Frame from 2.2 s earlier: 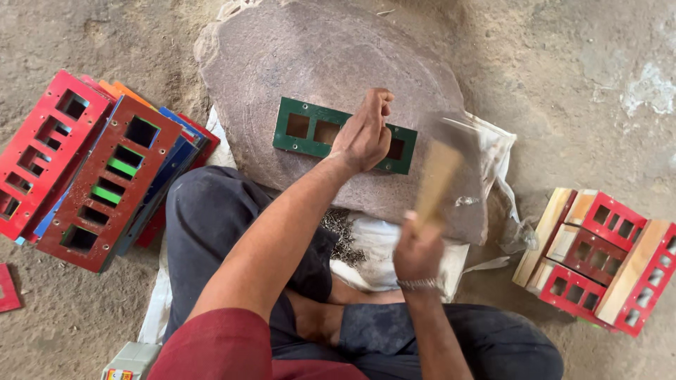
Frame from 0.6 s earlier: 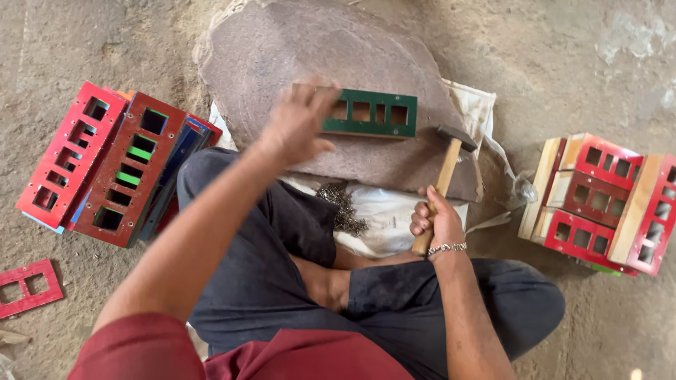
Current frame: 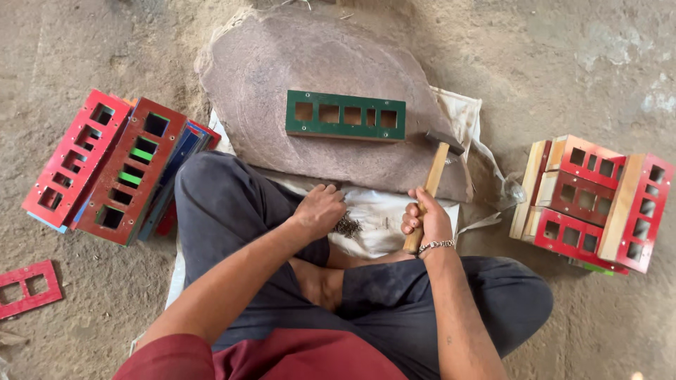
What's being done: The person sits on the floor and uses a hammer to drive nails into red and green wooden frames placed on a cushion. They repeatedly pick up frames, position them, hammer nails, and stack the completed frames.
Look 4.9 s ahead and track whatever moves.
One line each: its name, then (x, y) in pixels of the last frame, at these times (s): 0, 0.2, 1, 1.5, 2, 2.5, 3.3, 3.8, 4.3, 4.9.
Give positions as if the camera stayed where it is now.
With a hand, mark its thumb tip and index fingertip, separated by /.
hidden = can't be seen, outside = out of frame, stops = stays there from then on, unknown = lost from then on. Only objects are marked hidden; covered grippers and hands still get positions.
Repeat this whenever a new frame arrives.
wooden-handled hammer: (433, 182) (434, 178) (437, 182) (442, 188) (420, 186) (371, 151) (369, 133) (366, 134) (371, 124) (366, 132)
green wooden frame with cutouts: (345, 116) (345, 116) (345, 116) (345, 116) (353, 117) (358, 121) (362, 122) stops
left hand: (335, 213)/(338, 210) (333, 213)/(336, 209) (317, 121)/(318, 118) (310, 99)/(311, 96) (325, 104)/(327, 101) (329, 103)/(331, 102) (330, 103)/(327, 86) (328, 104)/(325, 84) stops
right hand: (421, 189)/(414, 195) (421, 189)/(413, 195) (422, 193)/(415, 199) (427, 200)/(419, 204) (399, 224)/(405, 216) (365, 191)/(388, 171) (365, 174)/(387, 150) (365, 175)/(388, 151) (366, 169)/(388, 144) (363, 173)/(385, 146)

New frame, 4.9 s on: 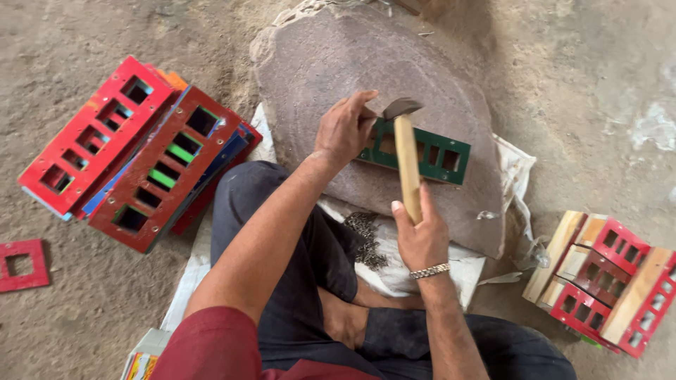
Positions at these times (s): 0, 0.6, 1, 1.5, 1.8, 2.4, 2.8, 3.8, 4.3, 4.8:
wooden-handled hammer: (407, 160) (400, 163) (483, 131) (443, 163) (501, 170) (451, 196) (480, 218) (457, 218) (416, 204) (439, 213)
green wooden frame with cutouts: (411, 150) (411, 150) (409, 148) (409, 147) (410, 149) (409, 149) (394, 120) (365, 146) stops
left hand: (371, 118)/(373, 94) (370, 119)/(372, 93) (360, 111)/(361, 82) (360, 108)/(358, 90) (359, 107)/(356, 92) (370, 120)/(372, 91) (373, 158)/(367, 106) (357, 237)/(363, 223) (348, 234)/(352, 233) (374, 195)/(381, 190)
right hand: (395, 203)/(422, 179) (395, 207)/(423, 185) (455, 212)/(467, 195) (413, 209)/(429, 194) (442, 226)/(472, 213) (424, 240)/(441, 225) (453, 245)/(456, 252) (437, 230)/(438, 231) (406, 231)/(421, 212) (421, 230)/(421, 229)

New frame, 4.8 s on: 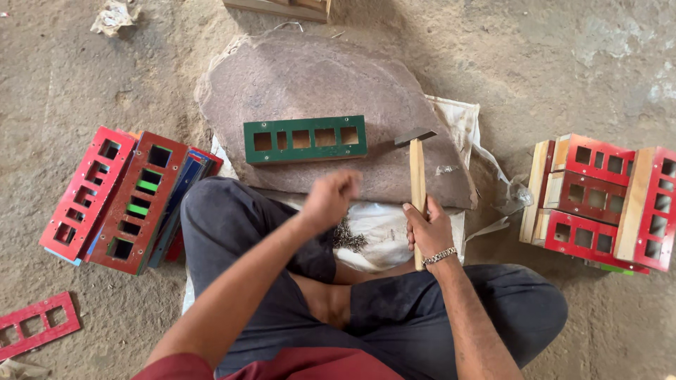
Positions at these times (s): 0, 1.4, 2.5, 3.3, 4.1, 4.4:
wooden-handled hammer: (417, 185) (402, 175) (388, 157) (396, 144) (445, 152) (424, 144)
left hand: (353, 187)/(358, 182) (355, 128)/(357, 125) (354, 128)/(344, 100) (347, 127)/(338, 95) stops
right hand: (404, 205)/(407, 205) (395, 215)/(418, 187) (384, 198)/(402, 163) (397, 191)/(421, 155) (405, 183)/(431, 166) (404, 190)/(425, 176)

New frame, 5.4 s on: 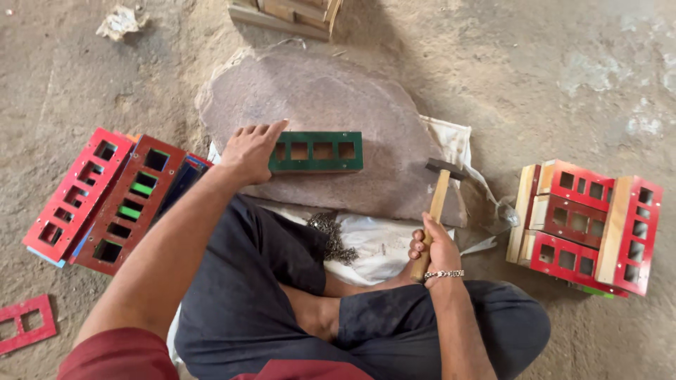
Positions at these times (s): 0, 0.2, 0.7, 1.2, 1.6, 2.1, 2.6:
wooden-handled hammer: (438, 206) (436, 205) (436, 205) (427, 212) (443, 212) (457, 190) (377, 182)
green wooden frame with cutouts: (306, 151) (344, 154) (357, 153) stops
left hand: (268, 170)/(285, 117) (303, 173)/(322, 126) (337, 251)/(342, 247) (328, 188)/(324, 187) (318, 134)/(321, 131) (339, 140)/(340, 139) (340, 142)/(344, 138)
right hand: (428, 217)/(424, 218) (429, 216)/(423, 215) (427, 214)/(421, 213) (419, 218)/(415, 219) (444, 225)/(434, 220) (431, 238)/(447, 216) (375, 226)/(396, 197)

